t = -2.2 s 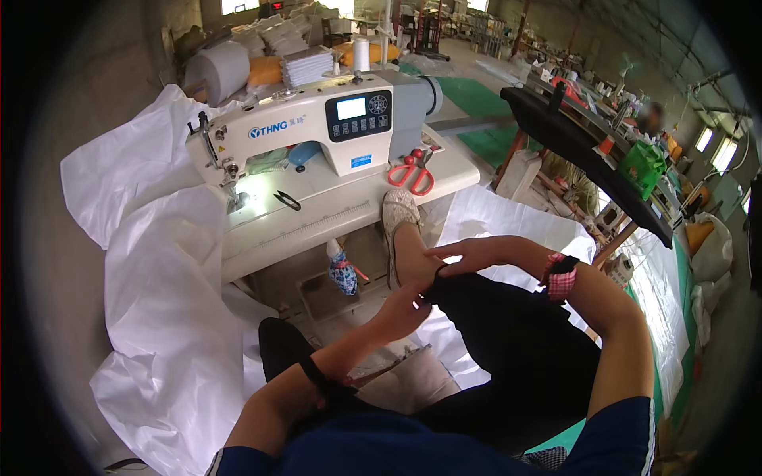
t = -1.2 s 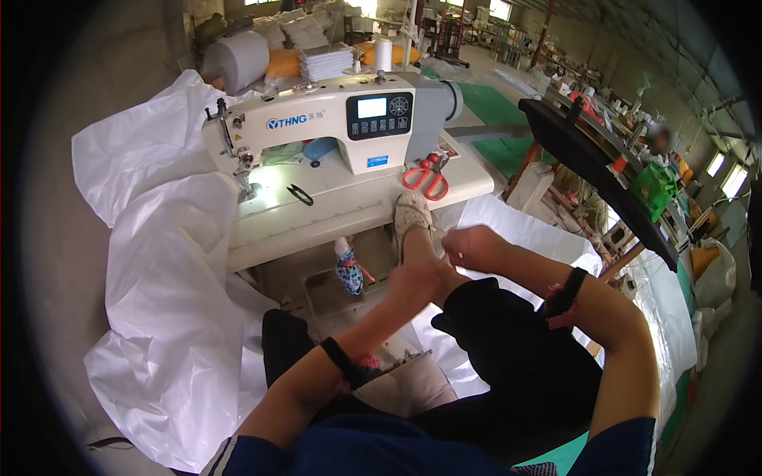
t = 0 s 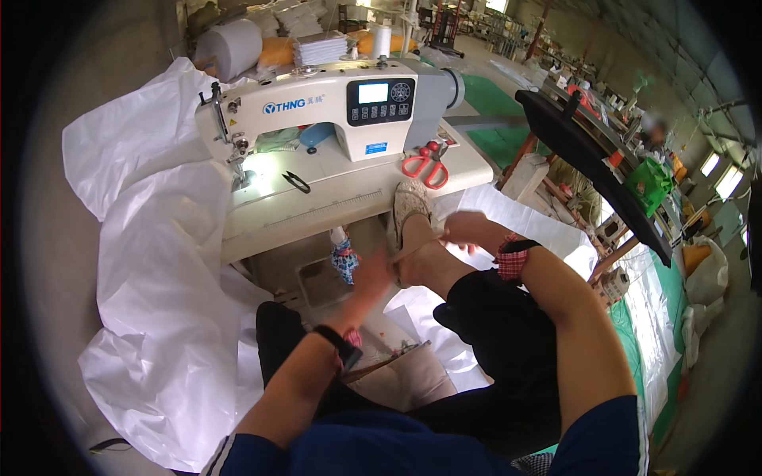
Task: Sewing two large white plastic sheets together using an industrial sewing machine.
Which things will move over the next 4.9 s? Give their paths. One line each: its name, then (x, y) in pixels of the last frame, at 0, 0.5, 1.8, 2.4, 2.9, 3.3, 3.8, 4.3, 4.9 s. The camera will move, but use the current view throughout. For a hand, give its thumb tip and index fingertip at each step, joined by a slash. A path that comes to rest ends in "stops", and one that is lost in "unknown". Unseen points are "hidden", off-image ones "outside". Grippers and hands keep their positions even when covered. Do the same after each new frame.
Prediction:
left hand: (390, 265)/(384, 256) (412, 248)/(423, 236) (428, 250)/(417, 237) (405, 236)/(414, 227) (415, 244)/(422, 237) (357, 251)/(361, 242) (290, 200)/(289, 194) stops
right hand: (447, 242)/(454, 246) (447, 251)/(457, 250) (491, 104)/(476, 125) (495, 134)/(479, 152) (499, 136)/(483, 152) (510, 127)/(497, 138) (469, 167)/(470, 166) (448, 149)/(453, 149) (440, 153)/(451, 147)

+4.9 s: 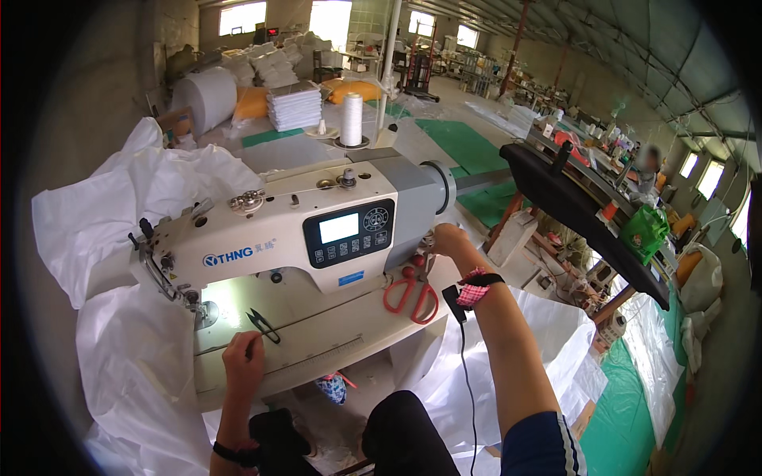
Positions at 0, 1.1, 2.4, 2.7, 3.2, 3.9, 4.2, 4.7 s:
left hand: (256, 340)/(256, 337) outside/(367, 467) (365, 437)/(361, 430) (368, 428)/(365, 421) (380, 425)/(374, 413) (351, 456)/(351, 449) (354, 462)/(356, 448) (348, 469)/(351, 453)
right hand: (426, 249)/(437, 239) (372, 470)/(362, 460) (366, 428)/(347, 434) (371, 422)/(348, 431) (383, 417)/(368, 432) (368, 452)/(347, 467) (374, 457)/(342, 463) (358, 461)/(350, 454)

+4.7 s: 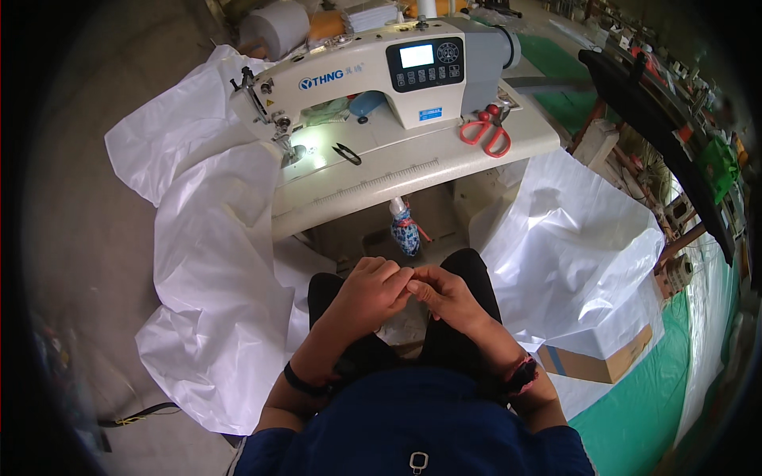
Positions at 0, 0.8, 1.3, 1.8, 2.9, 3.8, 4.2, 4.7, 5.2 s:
small round metal balm tin: (423, 285) (440, 300) hidden hidden (477, 324) (485, 316) (483, 318) (480, 320) (478, 324)
left hand: (403, 295)/(410, 271) (431, 307)/(445, 287) (464, 326)/(481, 310) (479, 325)/(494, 314) (470, 330)/(479, 317) (479, 325)/(491, 307) (475, 332)/(487, 316) (474, 325)/(485, 312) (472, 324)/(480, 320)
right hand: (415, 282)/(409, 281) (449, 293)/(434, 311) (475, 315)/(465, 332) (493, 314)/(476, 331) (473, 335)/(483, 323) (488, 320)/(480, 315) (485, 320)/(478, 321) (486, 318)/(480, 319) (479, 334)/(488, 316)

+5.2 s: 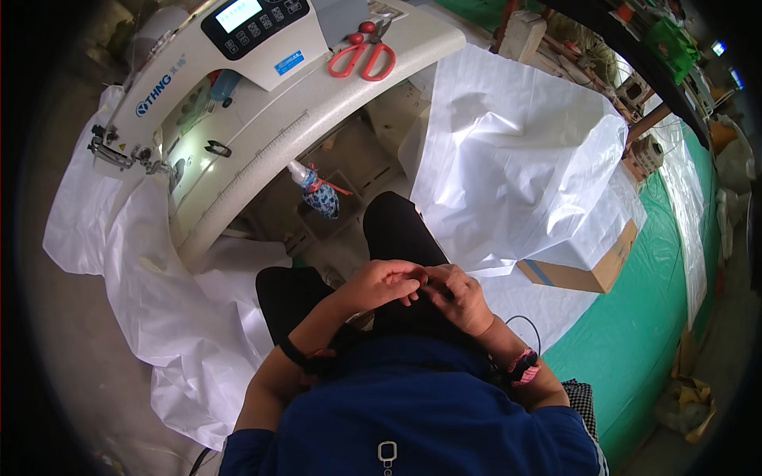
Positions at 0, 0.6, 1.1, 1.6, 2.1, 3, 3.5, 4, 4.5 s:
right hand: (429, 290)/(430, 269) (419, 295)/(422, 275) (421, 288)/(426, 271) (434, 279)/(427, 279) (432, 278)/(419, 293) (424, 279)/(413, 294) (425, 278)/(414, 292) (432, 274)/(420, 296) (429, 275)/(422, 299)

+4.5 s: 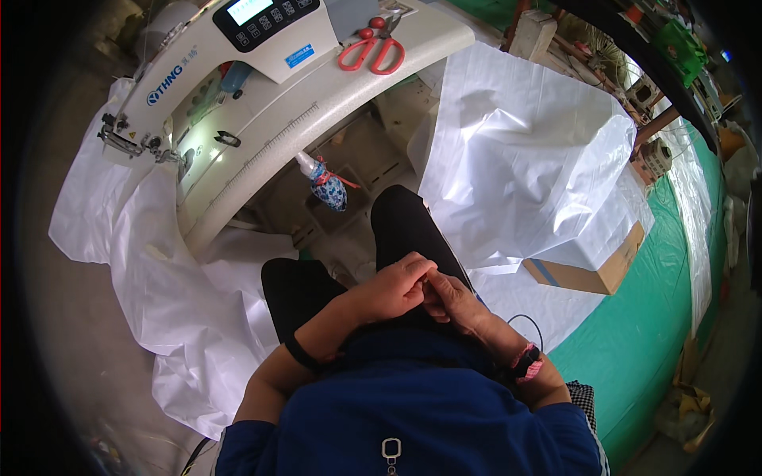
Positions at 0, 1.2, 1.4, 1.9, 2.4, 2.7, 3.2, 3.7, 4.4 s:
small round metal balm tin: hidden (410, 240) (371, 220) (356, 270) (345, 312) (345, 342) (317, 317) (610, 58) (433, 39)
small round tin lid: hidden (234, 157) (230, 159) (219, 168) stops
left hand: (421, 285)/(435, 267) (241, 162)/(232, 151) (234, 165)/(222, 155) (318, 319)/(311, 299) (336, 364)/(296, 318) (332, 384)/(291, 332) (267, 357)/(268, 309) (285, 246)/(296, 217) (327, 180)/(332, 136)
right hand: (435, 268)/(427, 292) (412, 252)/(401, 235) (372, 242)/(364, 213) (356, 288)/(348, 256) (349, 323)/(339, 303) (345, 344)/(329, 334) (324, 324)/(317, 310) (607, 57)/(597, 42) (426, 46)/(431, 33)

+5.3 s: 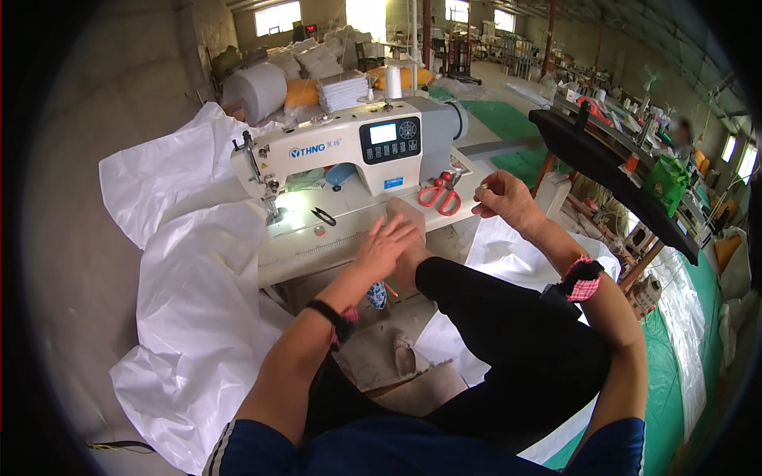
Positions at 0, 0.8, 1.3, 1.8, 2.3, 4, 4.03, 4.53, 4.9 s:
small round metal balm tin: (483, 196) (462, 221) (450, 217) (425, 218) (418, 217) (459, 204) stops
left hand: (395, 253)/(416, 233) (392, 273)/(408, 244) (397, 271)/(406, 242) (411, 262)/(418, 217) (394, 255)/(388, 214) (407, 262)/(426, 244) (409, 269)/(427, 251) (402, 288)/(411, 260) (402, 269)/(404, 238)
right hand: (480, 191)/(483, 188) (462, 215)/(466, 211) (448, 227)/(447, 213) (422, 231)/(424, 212) (423, 225)/(424, 212) (455, 213)/(459, 197) stops

